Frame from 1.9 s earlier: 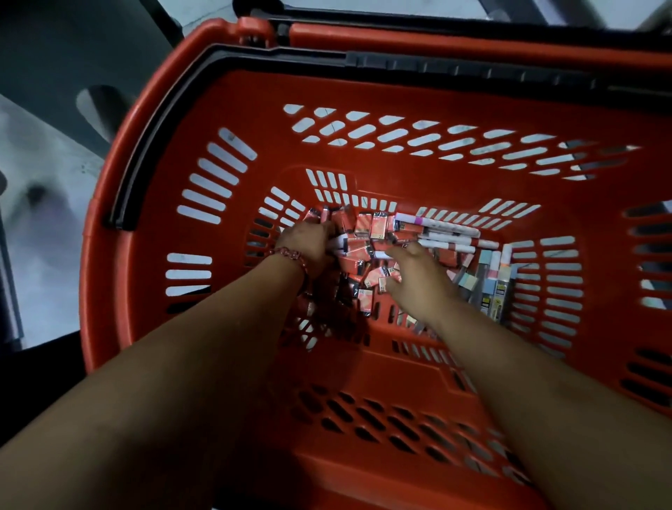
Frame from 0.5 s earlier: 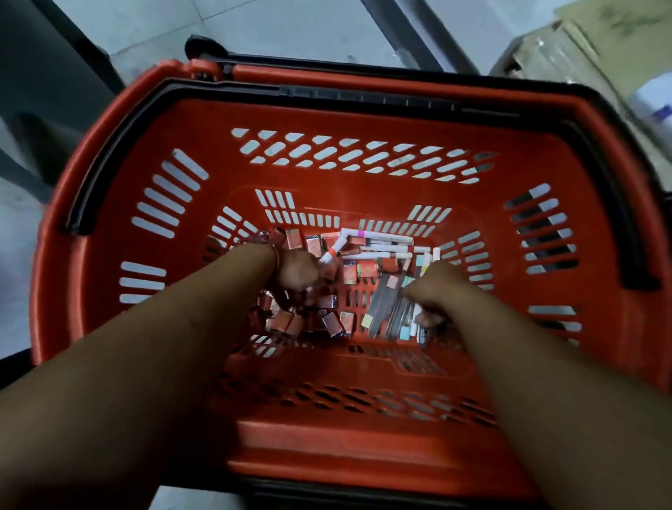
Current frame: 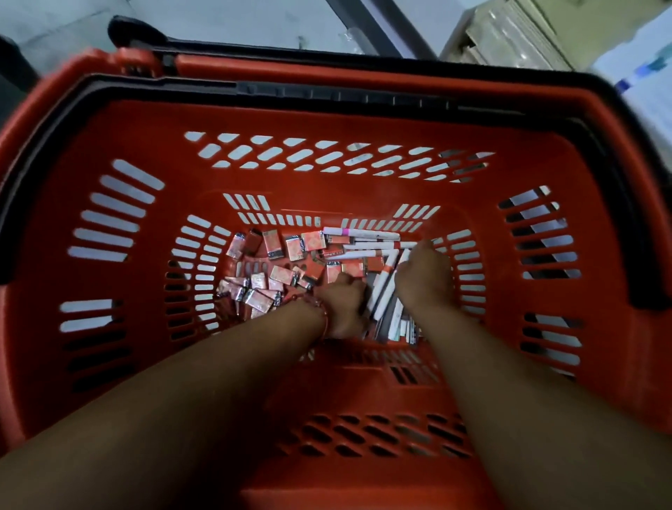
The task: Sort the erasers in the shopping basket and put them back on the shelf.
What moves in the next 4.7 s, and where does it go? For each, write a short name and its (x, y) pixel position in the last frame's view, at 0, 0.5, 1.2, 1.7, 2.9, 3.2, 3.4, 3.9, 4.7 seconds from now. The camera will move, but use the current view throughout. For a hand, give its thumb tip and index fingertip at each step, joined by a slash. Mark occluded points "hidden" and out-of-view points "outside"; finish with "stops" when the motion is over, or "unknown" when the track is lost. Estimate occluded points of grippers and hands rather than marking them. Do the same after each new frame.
bunch of white markers: (362, 241) (362, 241) (362, 241) (362, 241) (357, 256) (351, 240) (351, 234) (405, 271) (395, 334)
left hand: (369, 321)/(362, 297) (376, 305)/(379, 291) (369, 280)/(369, 270) (299, 263)/(285, 249) (334, 264)/(341, 239) (318, 253)/(317, 228) (289, 252)/(281, 223) (307, 307)/(315, 287) (338, 334)/(341, 329)
right hand: (413, 263)/(417, 253) (391, 281)/(387, 285) (393, 286)/(397, 293) (389, 281)/(386, 277) (375, 268)/(367, 246) (370, 259)/(365, 224) (370, 254)/(367, 225) (399, 292)/(414, 292) (376, 277)/(367, 236)

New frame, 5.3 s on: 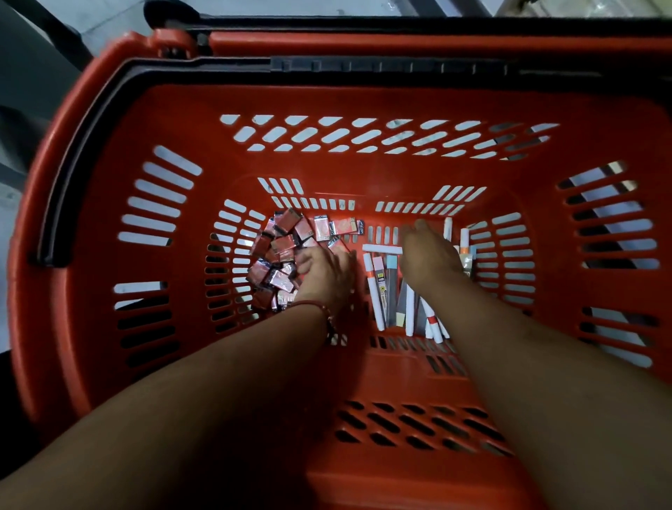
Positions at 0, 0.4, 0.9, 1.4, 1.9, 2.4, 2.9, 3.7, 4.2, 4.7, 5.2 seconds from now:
white marker: (393, 250) (413, 217) (442, 242) stops
white marker with red band: hidden (395, 306) (403, 310) (411, 296) (406, 311) stops
left hand: (336, 273)/(329, 263) (249, 275)/(245, 271) (368, 294)/(359, 281) (393, 297)/(402, 292) (390, 291)/(400, 285) (374, 284)/(377, 263) (359, 280)/(366, 228) (285, 298)/(296, 246) (316, 323)/(290, 250) (328, 318)/(288, 250) (306, 309)/(291, 252)
right hand: (411, 262)/(403, 231) (407, 225)/(412, 212) (416, 287)/(436, 285) (438, 249)/(455, 226) (432, 253)/(444, 259) (404, 258)/(408, 254) (382, 241)/(379, 219) (330, 291)/(329, 286) (342, 302)/(341, 287) (331, 294)/(326, 300) (328, 296)/(332, 289)

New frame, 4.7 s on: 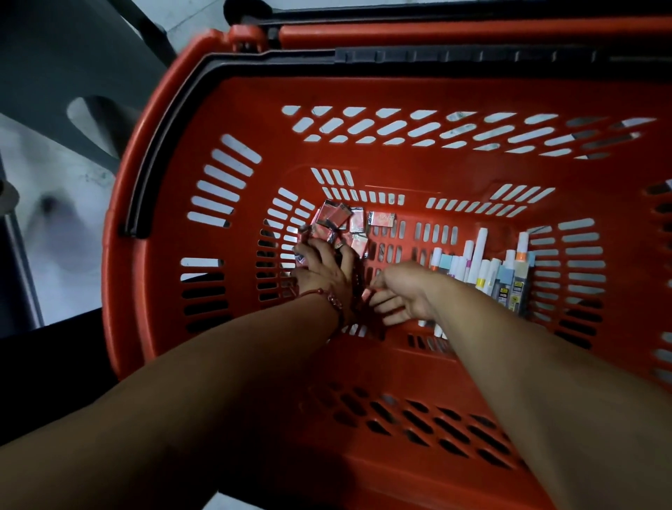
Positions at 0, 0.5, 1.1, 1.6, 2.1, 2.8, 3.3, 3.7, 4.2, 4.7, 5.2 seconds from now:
red shopping basket: (404, 263) (404, 263) (404, 263) (404, 263) (404, 263) (404, 263) (404, 263) (405, 256) (393, 211) (402, 114) (384, 85)
handful of red erasers: (323, 261) (322, 259) (325, 257) (323, 252) (313, 211) (301, 175) (384, 205) (588, 302) (602, 263) (510, 183) hidden
left hand: (371, 313)/(337, 241) (349, 301)/(339, 243) (340, 295)/(342, 249) (334, 287)/(337, 248) (341, 230)/(324, 205) (332, 206)/(310, 169) (443, 251)/(405, 211) outside/(635, 292) outside/(662, 242) (605, 246)/(564, 158) unknown
right hand: (375, 289)/(370, 294) (372, 290)/(376, 284) (364, 290)/(369, 284) (367, 289)/(370, 286) (389, 258)/(388, 253) (403, 238)/(397, 239) (581, 270)/(579, 262) outside outside outside outside

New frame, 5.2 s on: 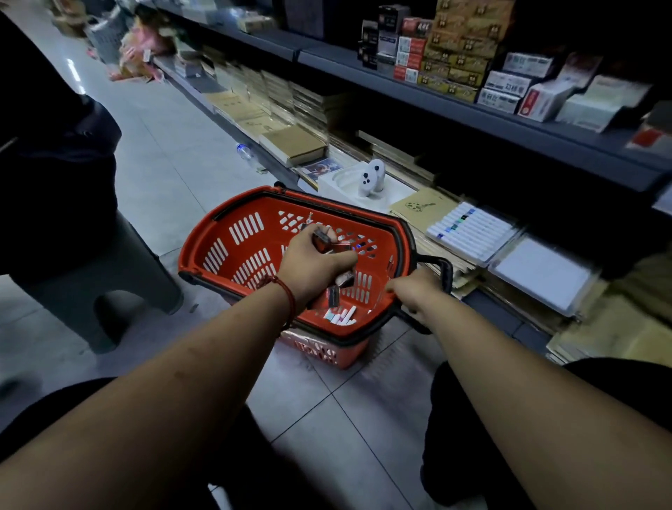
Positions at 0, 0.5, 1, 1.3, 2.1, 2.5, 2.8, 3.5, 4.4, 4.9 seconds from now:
red shopping basket: (299, 271) (301, 257) stops
handful of red erasers: (332, 248) (435, 143) (596, 86) outside (647, 114) (644, 122) (639, 123) (628, 126) (633, 116) (642, 116)
red-sleeved eraser: hidden (478, 181) outside outside outside outside outside outside outside outside
red and white eraser display box: (653, 135) (653, 135) (653, 135) (653, 135) (671, 147) outside outside outside outside outside
left hand: (357, 258)/(340, 244) (481, 118)/(444, 123) (667, 38)/(601, 64) outside outside/(646, 94) outside/(643, 93) (663, 101)/(636, 96) (654, 110)/(633, 99) (661, 103)/(635, 93) (667, 116)/(657, 95)
right hand: (387, 286)/(390, 285) (485, 159)/(496, 170) outside outside outside outside outside outside outside outside

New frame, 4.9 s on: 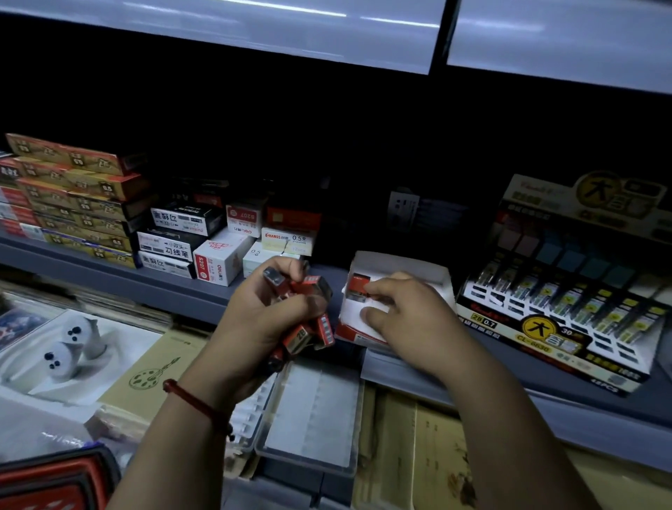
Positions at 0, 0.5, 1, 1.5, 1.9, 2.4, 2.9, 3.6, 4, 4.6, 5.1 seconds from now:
handful of red erasers: (300, 313) (327, 301) (364, 300) (375, 332) (332, 293) (323, 294) (349, 285) (347, 298) (347, 298) (345, 296) (327, 281)
red-sleeved eraser: hidden (331, 250) (366, 241) (387, 260) (407, 262) (382, 281) (389, 280) (380, 279) stops
red-sleeved eraser: (313, 286) (338, 277) (383, 278) (400, 311) (346, 265) (330, 271) (355, 256) (371, 263) (405, 274) (395, 281) (393, 280)
red-sleeved eraser: (324, 330) (345, 323) (389, 333) (393, 376) (360, 315) (348, 310) (379, 299) (382, 312) (380, 311) (379, 310) (361, 281)
left hand: (323, 309)/(305, 283) (361, 308)/(333, 275) (398, 307)/(375, 274) (405, 346)/(395, 306) (371, 298)/(343, 258) (350, 285)/(335, 262) (390, 282)/(361, 246) (394, 295)/(366, 246) (387, 286)/(364, 247) (373, 277)/(360, 245) (351, 254)/(332, 234)
right hand: (360, 306)/(359, 283) (380, 304)/(366, 283) (395, 280)/(380, 267) (401, 275)/(388, 281) (423, 260)/(417, 262) (397, 281)/(395, 292) (391, 300)/(380, 298) (392, 248)/(386, 258) (422, 271)/(420, 276) (421, 287)/(402, 258) (416, 281)/(396, 280)

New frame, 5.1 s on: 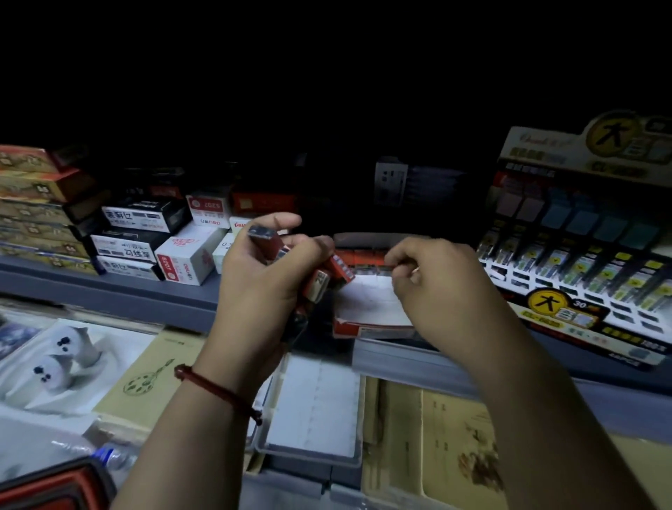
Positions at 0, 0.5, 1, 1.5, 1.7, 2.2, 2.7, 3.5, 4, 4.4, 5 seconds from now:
handful of red erasers: (301, 271) (306, 294) (286, 293) (299, 277) (296, 278) (292, 287) (298, 296) (302, 314) (303, 311) (314, 296) (313, 285)
red-sleeved eraser: (340, 268) (345, 335) (358, 279) (401, 262) (399, 263) (430, 285) stops
red-sleeved eraser: hidden hidden hidden hidden hidden hidden hidden hidden (329, 323) (357, 302) (433, 253)
red and white eraser display box: (380, 289) (380, 289) (380, 289) (380, 289) (380, 289) (380, 289) (380, 289) (396, 291) (415, 301) (415, 322) (415, 322)
pencil lead display box: (583, 242) (583, 242) (583, 242) (583, 242) (583, 242) (589, 241) (584, 234) (609, 229) stops
left hand: (325, 239)/(302, 218) (338, 250)/(308, 224) (316, 267)/(295, 241) (328, 259)/(308, 233) (325, 259)/(304, 234) (323, 268)/(306, 240) (329, 275)/(308, 252) (335, 294)/(325, 272) (336, 295)/(323, 276) (359, 267)/(328, 255) (337, 256)/(320, 255)
right hand: (406, 261)/(384, 262) (357, 267)/(350, 270) (375, 264)/(383, 240) (411, 256)/(418, 270) (418, 275)/(414, 279) (480, 272)/(472, 259) (534, 298)/(525, 283) (469, 290)/(464, 304) (482, 312)/(488, 315) (360, 284)/(362, 257) (435, 248)/(445, 237)

